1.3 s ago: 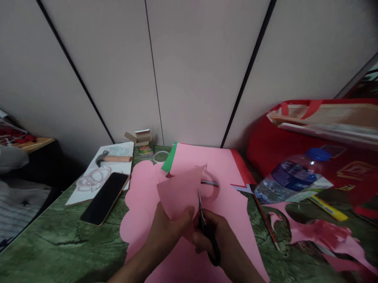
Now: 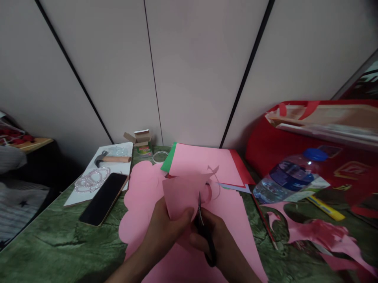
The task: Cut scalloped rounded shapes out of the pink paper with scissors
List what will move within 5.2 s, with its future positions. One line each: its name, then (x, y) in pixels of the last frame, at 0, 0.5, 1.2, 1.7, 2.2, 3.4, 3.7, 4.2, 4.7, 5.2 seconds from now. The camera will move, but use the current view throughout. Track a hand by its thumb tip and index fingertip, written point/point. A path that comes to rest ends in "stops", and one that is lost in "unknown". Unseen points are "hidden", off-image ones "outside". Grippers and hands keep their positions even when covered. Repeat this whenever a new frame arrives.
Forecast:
left hand: (192, 207)/(190, 205) (192, 207)/(190, 205) (191, 206)/(189, 208) (191, 208)/(189, 207) (189, 206)/(188, 202) (193, 208)/(192, 217) (193, 208)/(193, 219) (192, 207)/(190, 210) (191, 205)/(189, 204) (191, 204)/(189, 202)
right hand: (186, 238)/(192, 229) (186, 237)/(190, 228) (185, 235)/(192, 231) (185, 234)/(194, 235) (186, 233)/(194, 235) (187, 235)/(193, 224) (186, 236)/(194, 228) (188, 232)/(194, 230) (188, 234)/(194, 232) (188, 231)/(195, 231)

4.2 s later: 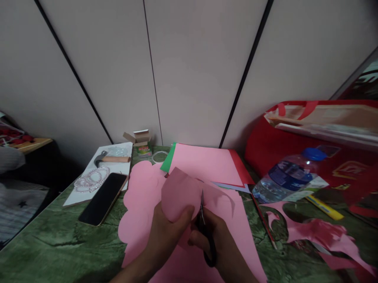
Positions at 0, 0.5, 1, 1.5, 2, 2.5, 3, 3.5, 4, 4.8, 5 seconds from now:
left hand: (191, 206)/(189, 210) (190, 205)/(189, 204) (190, 204)/(188, 201) (184, 195)/(181, 205) (191, 202)/(191, 211) (193, 206)/(191, 200) (192, 206)/(190, 196) (191, 207)/(189, 197) (190, 205)/(188, 196) stops
right hand: (187, 231)/(193, 230) (187, 233)/(193, 231) (187, 230)/(194, 231) (187, 223)/(192, 229) (182, 225)/(185, 231) (186, 230)/(195, 223) (187, 228)/(193, 226) (186, 229)/(192, 224) (187, 228)/(193, 226) (188, 227)/(194, 228) (188, 226)/(193, 230)

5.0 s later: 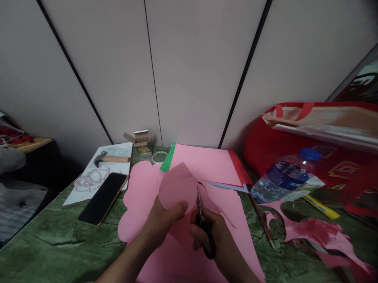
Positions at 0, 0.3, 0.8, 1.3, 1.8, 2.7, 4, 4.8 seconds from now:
left hand: (187, 203)/(187, 195) (186, 195)/(186, 214) (185, 193)/(191, 195) (187, 197)/(183, 194) (187, 198)/(183, 193) (185, 196)/(180, 192) (190, 200)/(190, 207) (192, 203)/(193, 205)
right hand: (187, 225)/(192, 229) (186, 227)/(189, 228) (187, 235)/(188, 238) (185, 228)/(190, 223) (186, 227)/(191, 223) (184, 225)/(191, 223) (183, 227)/(189, 235) (184, 231)/(189, 225)

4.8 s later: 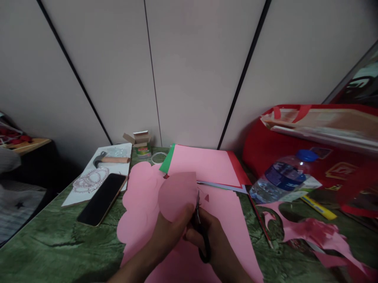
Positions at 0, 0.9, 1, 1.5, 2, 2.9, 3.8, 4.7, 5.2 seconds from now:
left hand: (191, 204)/(192, 206) (190, 204)/(195, 202) (190, 203)/(195, 201) (189, 202)/(194, 199) (184, 196)/(191, 195) (193, 203)/(196, 199) (194, 204)/(198, 202) (192, 204)/(198, 209) (190, 202)/(195, 202)
right hand: (184, 232)/(188, 225) (184, 230)/(189, 225) (185, 229)/(189, 225) (186, 230)/(191, 229) (184, 230)/(191, 233) (179, 239)/(191, 226) (181, 235)/(189, 226) (184, 232)/(190, 228) (183, 229)/(191, 230)

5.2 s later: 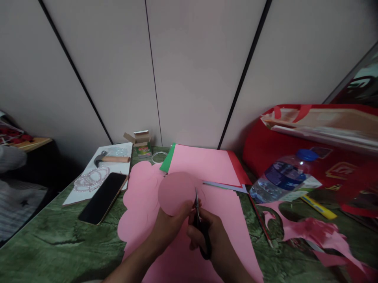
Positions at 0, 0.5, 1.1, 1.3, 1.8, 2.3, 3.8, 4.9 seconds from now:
left hand: (190, 201)/(195, 200) (187, 197)/(194, 199) (193, 204)/(194, 202) (194, 205)/(195, 202) (192, 205)/(193, 210) (191, 204)/(194, 208) (189, 204)/(190, 204) (189, 203)/(192, 211)
right hand: (184, 228)/(191, 228) (181, 228)/(190, 232) (181, 230)/(188, 219) (182, 230)/(189, 221) (184, 228)/(188, 223) stops

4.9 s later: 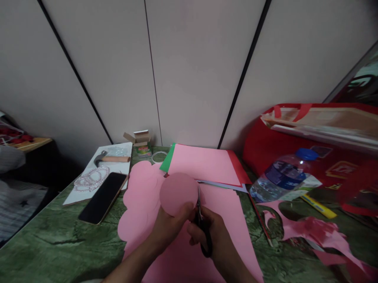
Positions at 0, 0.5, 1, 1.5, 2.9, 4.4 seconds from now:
left hand: (189, 203)/(192, 210) (186, 201)/(188, 199) (185, 197)/(186, 199) (191, 202)/(189, 202) (186, 199)/(185, 194) (185, 200)/(186, 199)

